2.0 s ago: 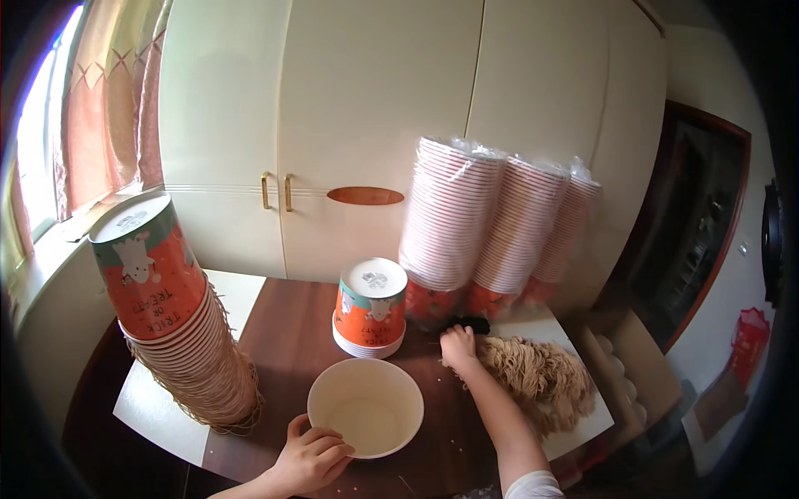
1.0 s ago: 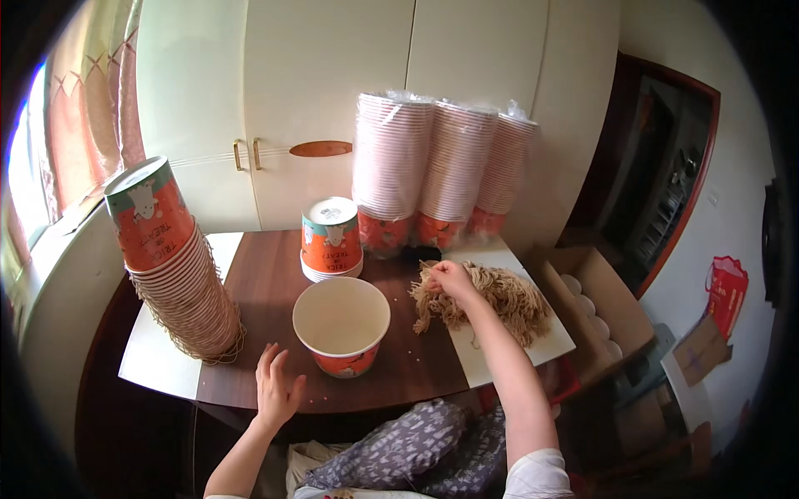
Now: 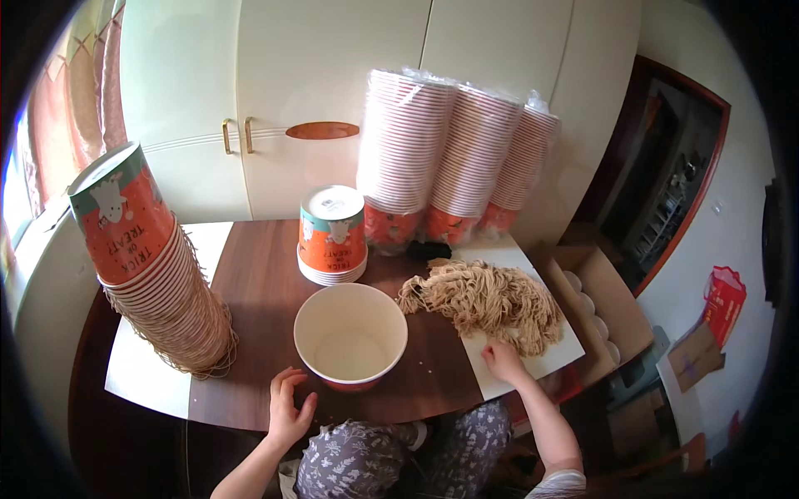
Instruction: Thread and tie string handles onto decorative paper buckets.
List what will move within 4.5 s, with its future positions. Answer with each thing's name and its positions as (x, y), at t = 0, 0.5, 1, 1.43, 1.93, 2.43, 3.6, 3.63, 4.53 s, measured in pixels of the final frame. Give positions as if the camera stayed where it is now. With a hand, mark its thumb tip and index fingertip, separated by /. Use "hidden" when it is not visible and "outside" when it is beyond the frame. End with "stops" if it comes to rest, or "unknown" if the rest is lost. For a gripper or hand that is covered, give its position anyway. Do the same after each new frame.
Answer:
orange paper bucket: (350, 337) (350, 337) (353, 337) (384, 340) (394, 359) (398, 359) stops
piece of twine: (488, 346) (542, 340) (431, 424) (445, 414) (407, 437) stops
left hand: (312, 396)/(302, 378) (287, 384)/(277, 366) (341, 386)/(340, 365) (348, 393)/(354, 383) (344, 414)/(355, 403) (347, 413)/(359, 403) (357, 398)/(365, 385) (357, 398)/(365, 384) (350, 395)/(358, 384)
right hand: (483, 353)/(486, 351) (561, 337)/(563, 340) (420, 381)/(427, 379) (426, 371)/(430, 365) (390, 404)/(384, 401) (389, 404)/(384, 398) (379, 392)/(378, 384) stops

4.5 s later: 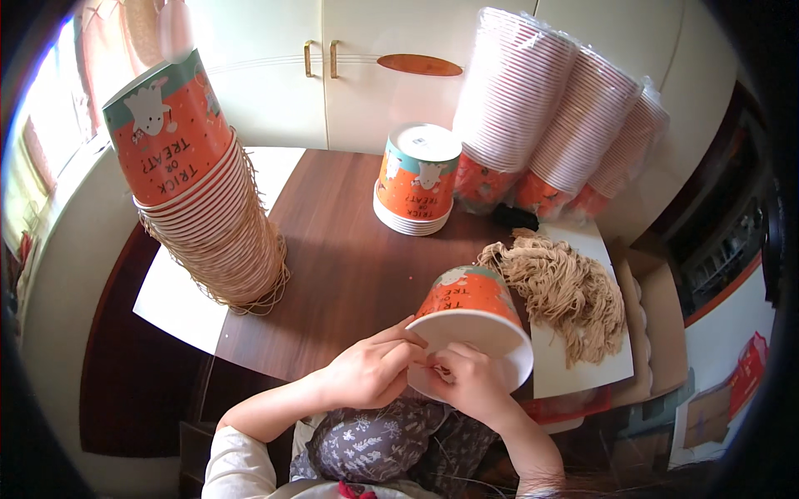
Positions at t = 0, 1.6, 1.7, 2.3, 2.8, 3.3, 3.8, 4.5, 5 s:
orange paper bucket: (469, 333) (474, 325) (474, 325) (473, 325) (472, 324) (474, 304) (474, 284) stops
piece of twine: (443, 422) (439, 423) (440, 423) (439, 424) (439, 424) (444, 407) (452, 385) (443, 373) (448, 376)
left hand: (404, 369)/(418, 360) (412, 367)/(424, 352) (411, 366)/(426, 350) (415, 368)/(420, 354) (414, 364)/(425, 347) (413, 335)/(411, 325) (440, 338)/(441, 327) (407, 352)/(400, 348) (432, 348)/(439, 321)
right hand: (429, 370)/(429, 363) (432, 374)/(430, 365) (433, 373)/(431, 365) (426, 375)/(428, 369) (430, 381)/(429, 373) (447, 366)/(442, 353) (453, 339)/(448, 328) (448, 328)/(449, 305) (443, 342)/(444, 334)

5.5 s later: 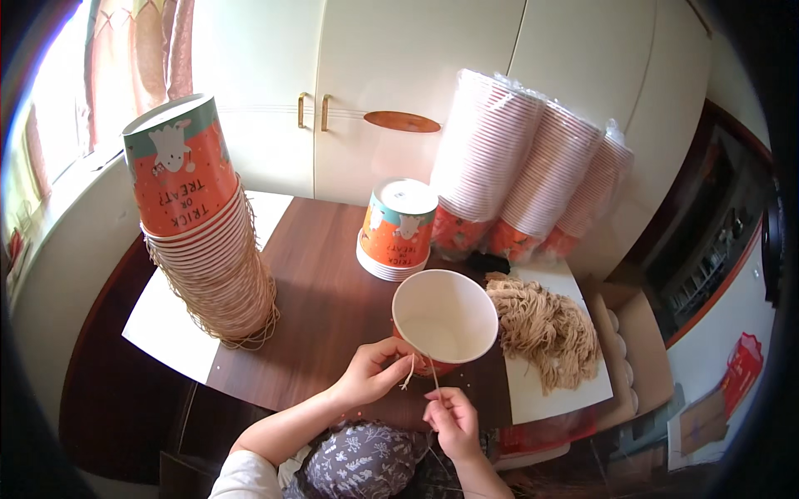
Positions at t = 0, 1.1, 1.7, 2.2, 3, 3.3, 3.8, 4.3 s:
piece of twine: (434, 379) (406, 400) (409, 399) (411, 398) (436, 404) stops
left hand: (410, 358)/(419, 358) (411, 380)/(420, 371) (409, 370)/(417, 359) (414, 368)/(418, 355) (417, 368)/(423, 369) (416, 361)/(422, 367) (411, 365)/(419, 359) (403, 368)/(400, 353)
right hand: (432, 402)/(427, 396) (431, 370)/(427, 358) (425, 367)/(428, 359) (424, 369)/(430, 359) (437, 347)/(435, 340) (431, 364)/(428, 353) (416, 367)/(426, 349) (420, 367)/(425, 362)

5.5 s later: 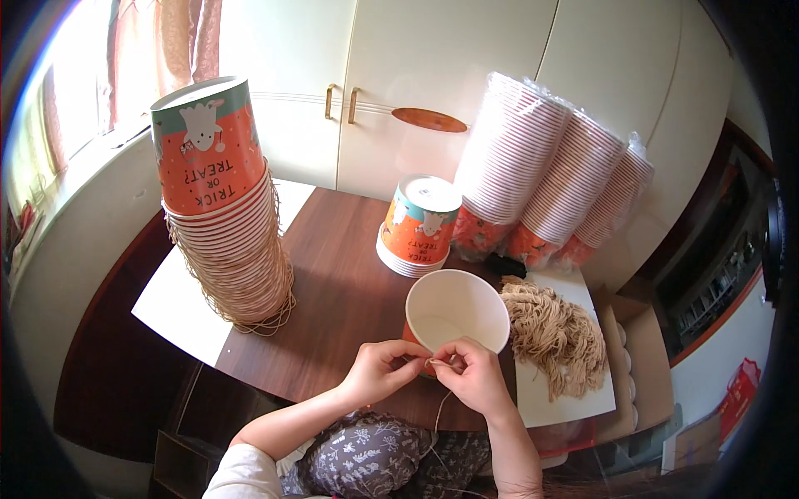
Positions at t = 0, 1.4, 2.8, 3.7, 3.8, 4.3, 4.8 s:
left hand: (421, 362)/(425, 354) (424, 355)/(429, 359) (438, 358)/(442, 356) (440, 359)/(444, 359) stops
right hand: (434, 362)/(439, 357) (430, 370)/(440, 364) (451, 359)/(455, 354) (452, 362)/(456, 352) (453, 361)/(454, 354) (453, 358)/(456, 353) (458, 363)/(460, 356)

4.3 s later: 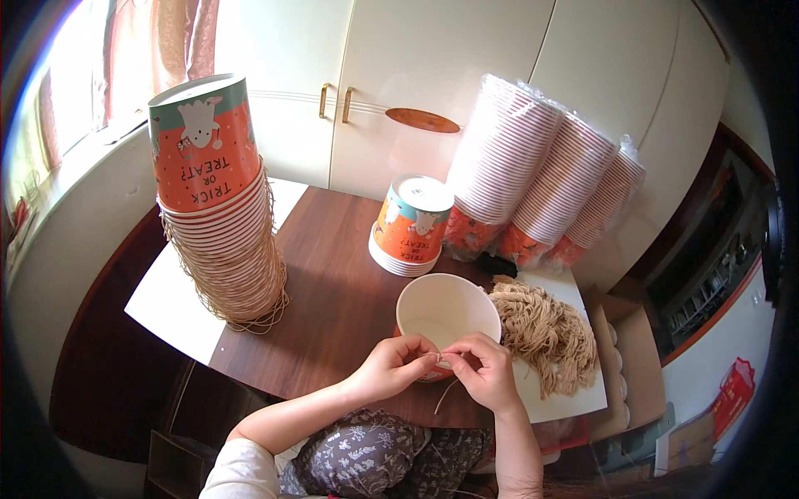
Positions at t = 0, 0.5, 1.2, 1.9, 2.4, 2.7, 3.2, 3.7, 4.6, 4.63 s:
piece of twine: (446, 392) (447, 390) (443, 365) stops
left hand: (436, 357)/(438, 362) (432, 353)/(434, 360) (433, 358)/(434, 358) (432, 355)/(434, 355) (430, 362)/(431, 360) (430, 361)/(432, 361) (427, 360)/(428, 359) stops

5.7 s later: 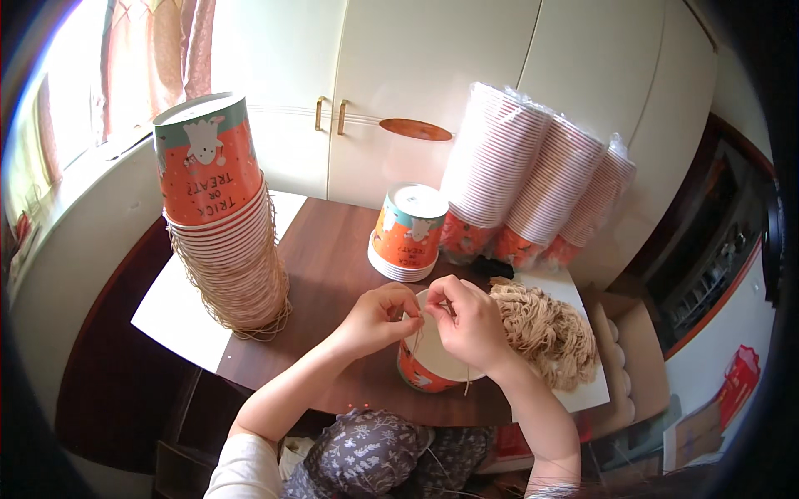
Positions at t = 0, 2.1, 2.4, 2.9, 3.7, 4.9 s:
orange paper bucket: (437, 349) (438, 335) (430, 325) (428, 319) (448, 323) (457, 325)
piece of twine: (424, 318) (473, 294) (472, 312) (437, 311) (442, 310) (448, 315)
left hand: (419, 324)/(413, 318) (396, 305)/(396, 303) (391, 277)/(391, 278) (435, 368)/(439, 341) (434, 369)/(443, 347) (446, 378)/(452, 359)
right hand: (432, 305)/(435, 298) (555, 299)/(553, 292) (552, 346)/(544, 343) (501, 318)/(496, 312) (461, 356)/(468, 341) (457, 364)/(472, 346)

